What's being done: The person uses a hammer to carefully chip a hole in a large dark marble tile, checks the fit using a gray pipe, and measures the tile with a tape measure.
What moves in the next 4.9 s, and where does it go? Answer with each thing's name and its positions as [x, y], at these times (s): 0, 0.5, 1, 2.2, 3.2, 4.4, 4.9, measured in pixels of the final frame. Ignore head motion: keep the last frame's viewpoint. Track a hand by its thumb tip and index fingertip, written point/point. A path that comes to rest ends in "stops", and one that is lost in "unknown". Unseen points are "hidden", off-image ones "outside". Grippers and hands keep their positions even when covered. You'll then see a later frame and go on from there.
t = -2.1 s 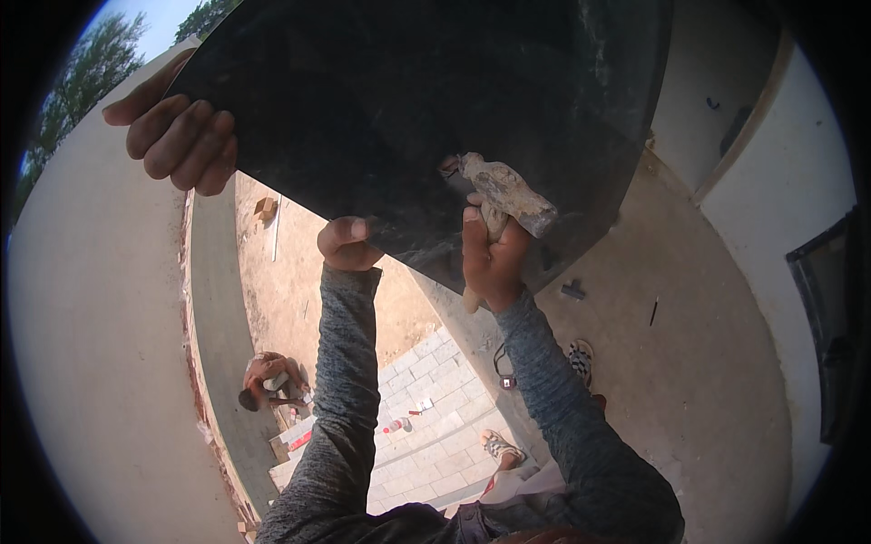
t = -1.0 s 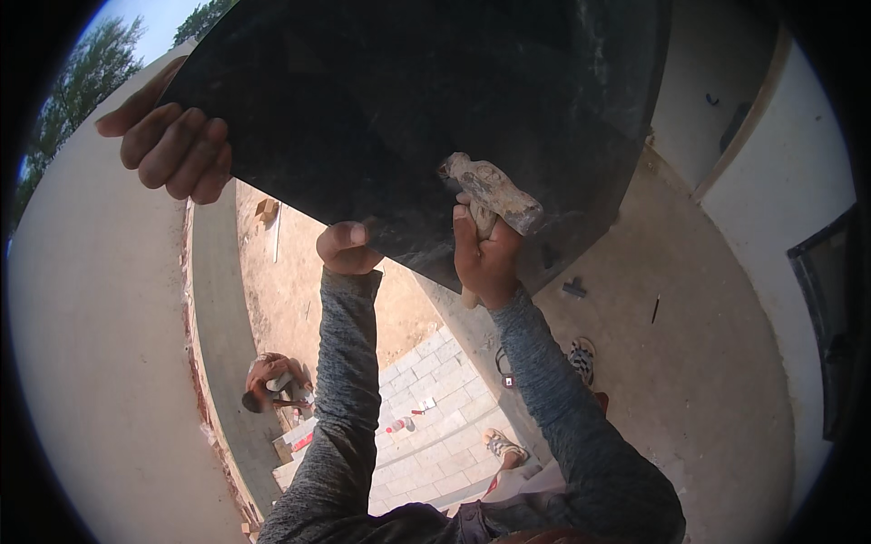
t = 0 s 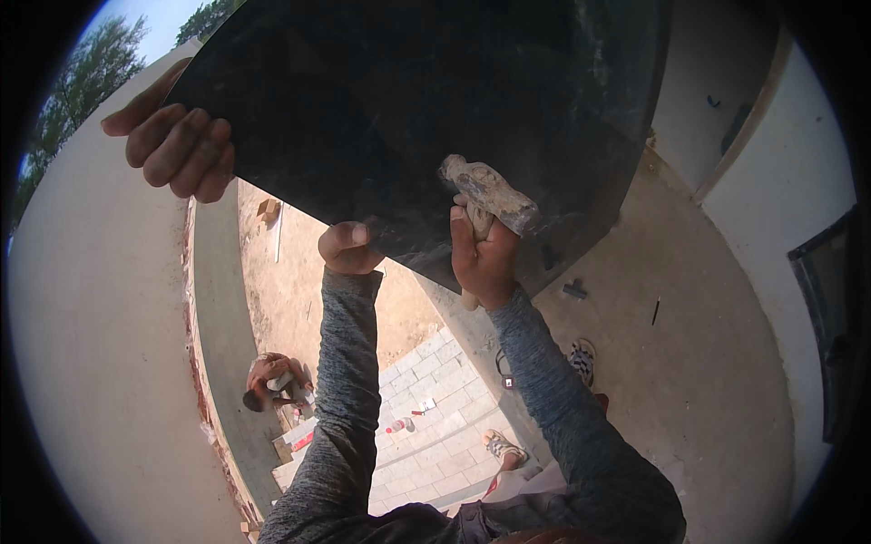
ball-peen hammer with wooden handle: [485, 208] [498, 211] [495, 207] [492, 201] [508, 209] [491, 203] [502, 208]
right hand: [459, 215]/[464, 195] [470, 216]/[475, 197] stops

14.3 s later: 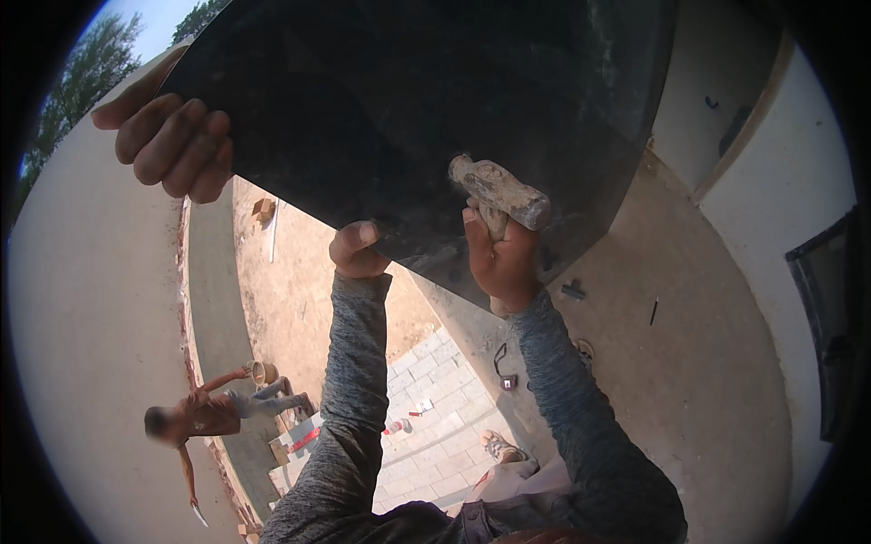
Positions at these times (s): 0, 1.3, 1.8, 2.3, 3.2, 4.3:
ball-peen hammer with wooden handle: [495, 207] [506, 216] [503, 215] [520, 229] [528, 233] [515, 217]
large dark marble tile: [438, 125] [444, 124] [448, 129] [443, 127] [457, 129] [456, 129]
left hand: [360, 235]/[376, 172] [365, 235]/[378, 170] [366, 243]/[382, 177] [360, 248]/[375, 179] [374, 248]/[387, 177] [373, 245]/[389, 178]
right hand: [471, 216]/[474, 195] [476, 219]/[481, 198] [476, 226]/[482, 206] [481, 230]/[486, 208] [486, 233]/[491, 211] [491, 226]/[492, 209]

